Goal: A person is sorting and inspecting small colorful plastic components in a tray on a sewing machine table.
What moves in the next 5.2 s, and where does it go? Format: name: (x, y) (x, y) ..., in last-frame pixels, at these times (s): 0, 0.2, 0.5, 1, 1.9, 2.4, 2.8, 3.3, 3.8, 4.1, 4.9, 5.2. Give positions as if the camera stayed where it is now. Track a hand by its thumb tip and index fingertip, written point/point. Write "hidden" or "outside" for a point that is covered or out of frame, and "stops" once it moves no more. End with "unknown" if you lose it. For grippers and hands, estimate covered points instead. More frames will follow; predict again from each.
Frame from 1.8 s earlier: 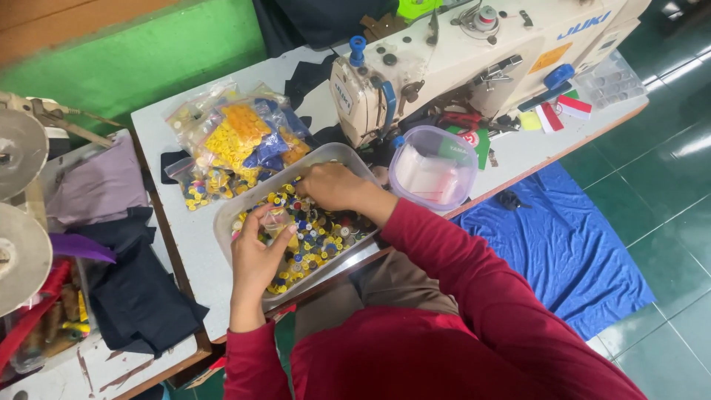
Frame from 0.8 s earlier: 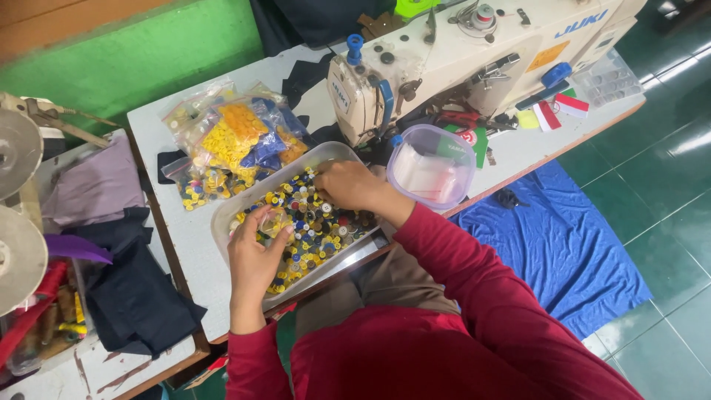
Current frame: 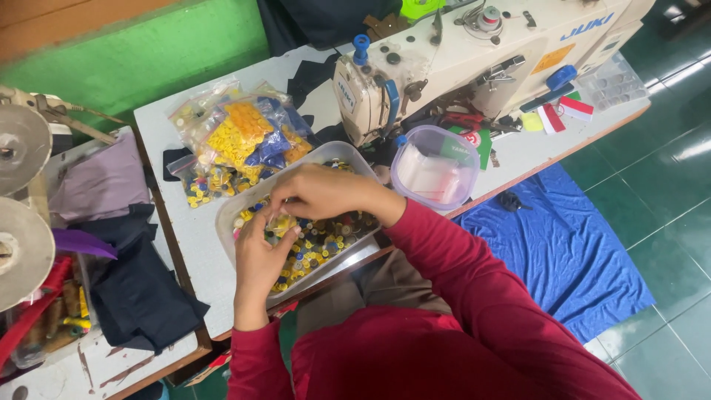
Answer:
right hand: (280, 211)/(275, 216) (316, 191)/(314, 196) (322, 198)/(321, 200) (292, 203)/(286, 205) (325, 199)/(324, 201) (318, 194)/(314, 194) (318, 199)/(321, 201) (285, 222)/(282, 225) (338, 200)/(332, 204) (334, 193)/(329, 194) (298, 199)/(298, 197) (282, 216)/(279, 219)

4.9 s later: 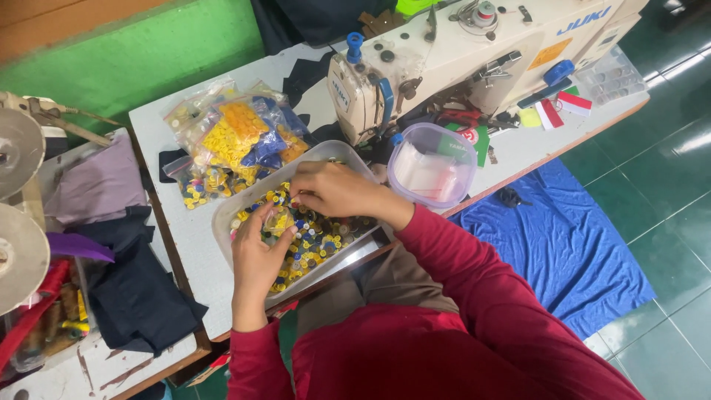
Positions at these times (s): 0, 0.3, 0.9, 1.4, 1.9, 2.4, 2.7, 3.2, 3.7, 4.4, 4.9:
small clear plastic bag of buttons: (277, 221) (275, 229) (279, 222) (278, 221) (277, 222) (274, 229) (253, 218) (249, 218) (252, 217) stops
left hand: (296, 230)/(273, 205) (298, 230)/(275, 211) (296, 229)/(272, 204) (295, 230)/(272, 205) (295, 230)/(272, 204) (296, 229)/(272, 210) (271, 220)/(243, 201) (268, 215)/(235, 200) (270, 215)/(238, 198) stops
right hand: (295, 200)/(295, 198) (278, 217)/(276, 220) (320, 183)/(315, 185) (307, 185)/(305, 187) (308, 185)/(308, 186) (271, 219)/(268, 220) (333, 229)/(339, 231) (311, 210)/(302, 216) (293, 197)/(278, 201) (309, 184)/(309, 185) (297, 227)/(294, 226)

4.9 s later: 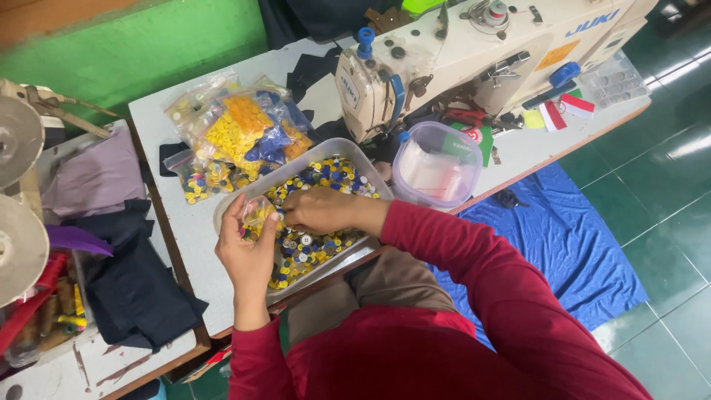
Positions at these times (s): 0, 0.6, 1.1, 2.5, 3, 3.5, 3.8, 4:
right hand: (297, 225)/(295, 224) (297, 222)/(295, 225) (293, 225)/(296, 223) (295, 222)/(294, 218) (266, 196)/(258, 193) (256, 203)/(245, 211) (291, 212)/(287, 216) (299, 217)/(297, 218)

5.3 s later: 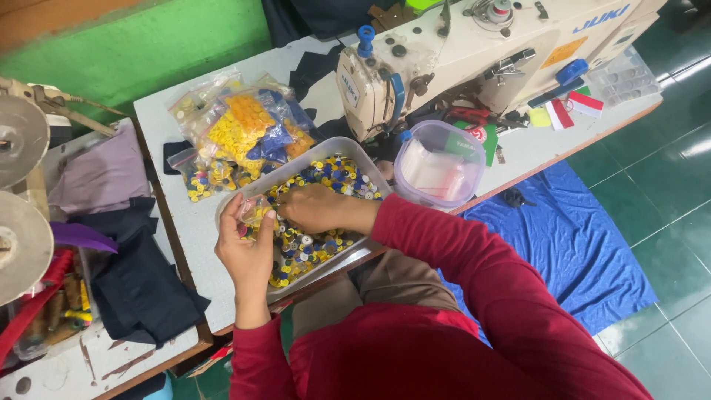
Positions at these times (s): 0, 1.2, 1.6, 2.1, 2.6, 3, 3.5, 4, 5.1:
left hand: (270, 211)/(238, 194) (283, 215)/(253, 194) (283, 215)/(253, 192) (267, 211)/(232, 196) (271, 211)/(238, 193) (278, 214)/(248, 194) (283, 215)/(252, 192) (278, 215)/(245, 195) (278, 216)/(245, 195)
right hand: (294, 216)/(294, 216) (275, 183)/(267, 180) (275, 206)/(260, 218) (297, 200)/(285, 194) (288, 200)/(286, 198) (282, 190)/(277, 187) (263, 190)/(257, 188) (313, 207)/(310, 209) (302, 210)/(309, 207)

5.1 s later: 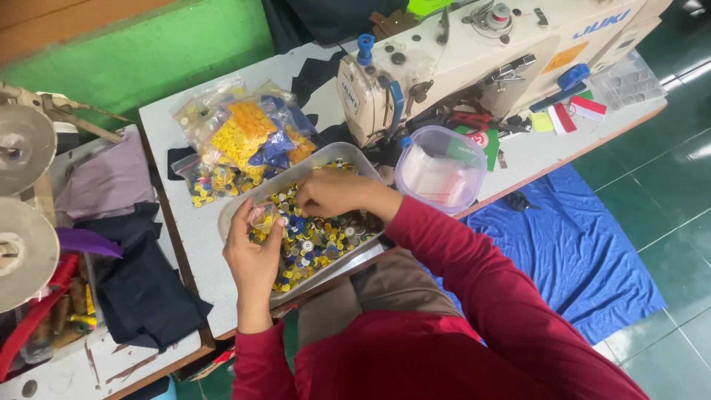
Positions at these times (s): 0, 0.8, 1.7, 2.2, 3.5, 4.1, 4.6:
left hand: (281, 220)/(248, 200) (292, 222)/(267, 201) (276, 217)/(242, 200) stops
right hand: (304, 215)/(311, 212) (288, 223)/(286, 227) (301, 211)/(298, 211) (302, 213)/(305, 215) (295, 202)/(299, 202) (277, 185)/(281, 192) (279, 183)/(265, 187)

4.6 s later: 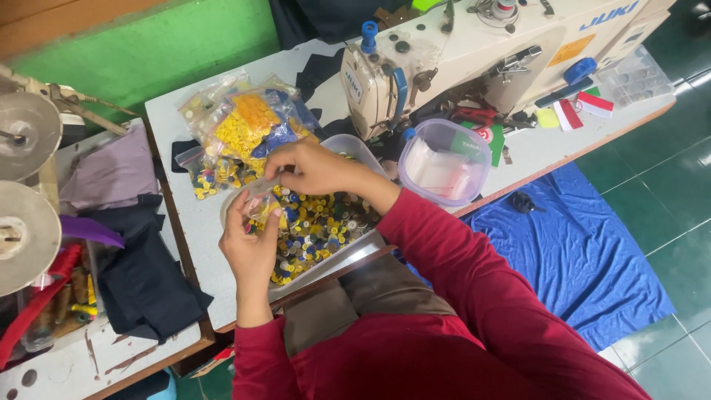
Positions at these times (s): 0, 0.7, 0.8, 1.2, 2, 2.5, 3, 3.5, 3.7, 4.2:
right hand: (278, 176)/(265, 179) (303, 201)/(304, 199) (309, 202)/(310, 201) (298, 191)/(301, 190) (299, 212)/(298, 221) (299, 224)/(298, 227) (269, 187)/(266, 183) (297, 216)/(295, 219) (302, 231)/(303, 228) (311, 227)/(315, 232)

